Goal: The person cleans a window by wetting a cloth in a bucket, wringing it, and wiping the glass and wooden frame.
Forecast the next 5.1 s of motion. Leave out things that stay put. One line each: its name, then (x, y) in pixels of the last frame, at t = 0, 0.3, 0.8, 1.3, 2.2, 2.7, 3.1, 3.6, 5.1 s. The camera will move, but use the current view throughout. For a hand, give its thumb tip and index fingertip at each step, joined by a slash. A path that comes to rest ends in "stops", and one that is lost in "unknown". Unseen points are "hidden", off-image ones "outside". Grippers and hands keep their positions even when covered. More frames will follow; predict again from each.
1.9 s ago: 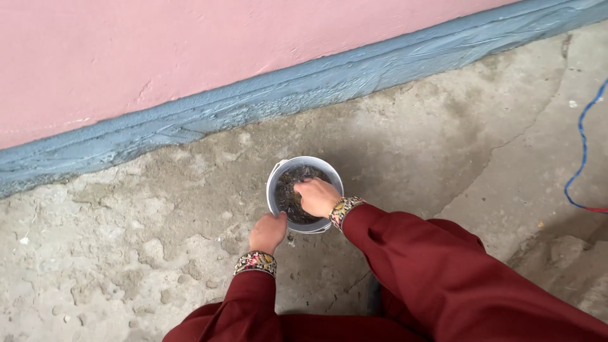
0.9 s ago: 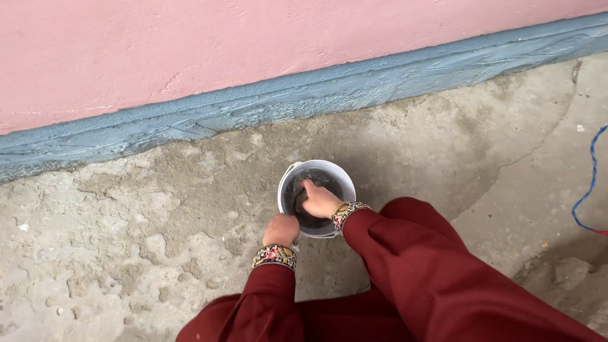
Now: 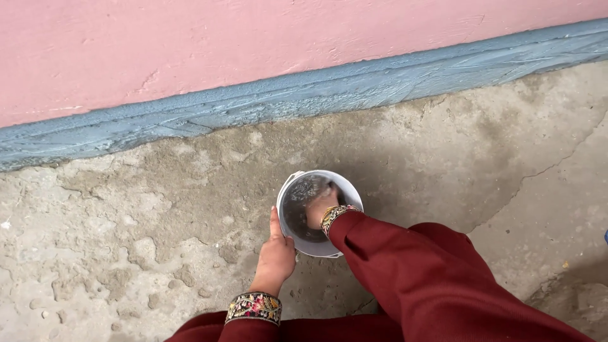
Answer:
multicolored patterned cloth: (306, 194) (305, 202) (305, 198) (308, 207) (309, 198) (313, 206) (316, 200) (315, 197) (343, 181)
left hand: (288, 238)/(270, 208) (283, 237)/(269, 209) (286, 235)/(273, 207) (286, 234)/(275, 205) (289, 232)/(277, 204) (289, 229)/(279, 202) (291, 228)/(280, 201) (289, 218)/(283, 196) (336, 196)/(340, 171)
right hand: (308, 221)/(306, 200) (304, 220)/(307, 218) (308, 226)/(310, 214) (295, 192)/(315, 186) (318, 228)/(319, 221) (309, 214)/(310, 208) (316, 215)/(309, 192) (319, 212)/(314, 199) (333, 197)/(334, 173)

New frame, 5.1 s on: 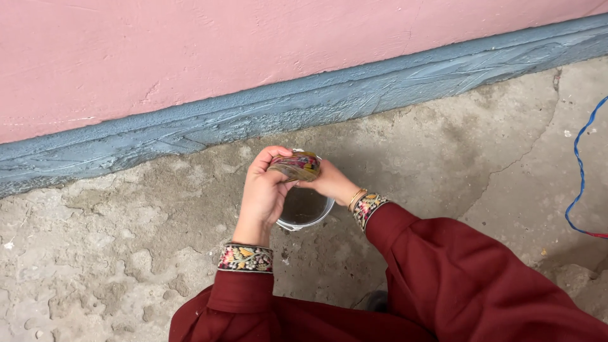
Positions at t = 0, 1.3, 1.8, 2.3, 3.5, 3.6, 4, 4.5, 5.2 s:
multicolored patterned cloth: (295, 167) (270, 161) (284, 174) (266, 178) (274, 168) (276, 163) (308, 132) hidden hidden
left hand: (287, 177)/(287, 155) (284, 171)/(280, 166) (293, 198)/(294, 183) (272, 173)/(280, 184) (268, 180)/(266, 157) (270, 177)/(264, 154) (300, 119)/(290, 121) unknown
right hand: (290, 182)/(292, 166) (303, 203)/(295, 180) (298, 168)/(293, 159) (296, 184)/(270, 148) (277, 181)/(273, 177) (277, 172)/(276, 165) (319, 158)/(317, 122) unknown

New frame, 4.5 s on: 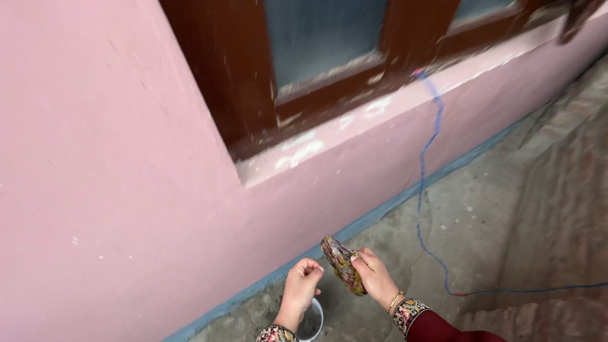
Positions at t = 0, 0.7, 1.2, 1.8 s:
multicolored patterned cloth: (343, 265) (381, 175) (407, 116) (379, 76)
left hand: (320, 269)/(320, 272) (366, 194)/(361, 195) (336, 135)/(329, 131) (334, 62)/(337, 60)
right hand: (353, 255)/(361, 268) (413, 140)/(418, 152) (480, 82)/(476, 82) (404, 92)/(413, 95)

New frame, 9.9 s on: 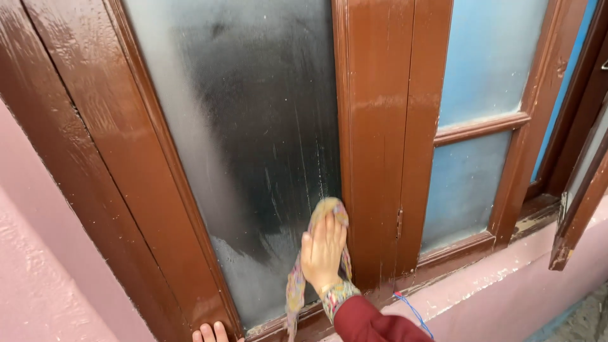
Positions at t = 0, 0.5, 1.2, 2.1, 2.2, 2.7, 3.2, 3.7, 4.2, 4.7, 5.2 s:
multicolored patterned cloth: (321, 237) (281, 167) (261, 208) (261, 332) (275, 330) outside (334, 311) (332, 277) outside (244, 304) (279, 337)
right hand: (306, 233)/(319, 213) (244, 187)/(257, 160) (230, 232)/(237, 208) outside/(250, 336) (280, 336)/(265, 327) outside/(246, 333) (338, 313)/(328, 300) (314, 287)/(325, 272) outside/(249, 340) (241, 319)/(228, 303) (279, 332)/(267, 325)

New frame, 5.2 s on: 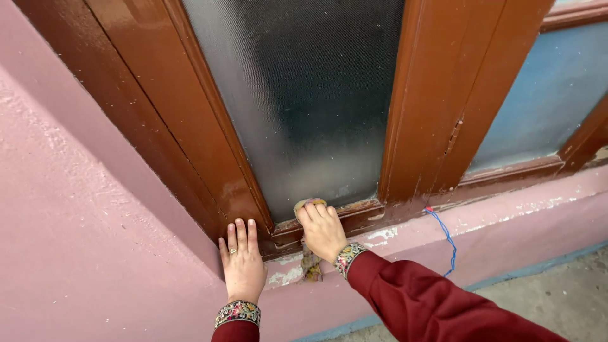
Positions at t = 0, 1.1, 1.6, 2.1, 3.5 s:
multicolored patterned cloth: (311, 226) (358, 235) (306, 236) (362, 247) (306, 253)
right hand: (311, 222)/(300, 215) (361, 210)/(347, 201) (289, 237)/(279, 223) (367, 221)/(354, 210) (296, 228)/(300, 242)

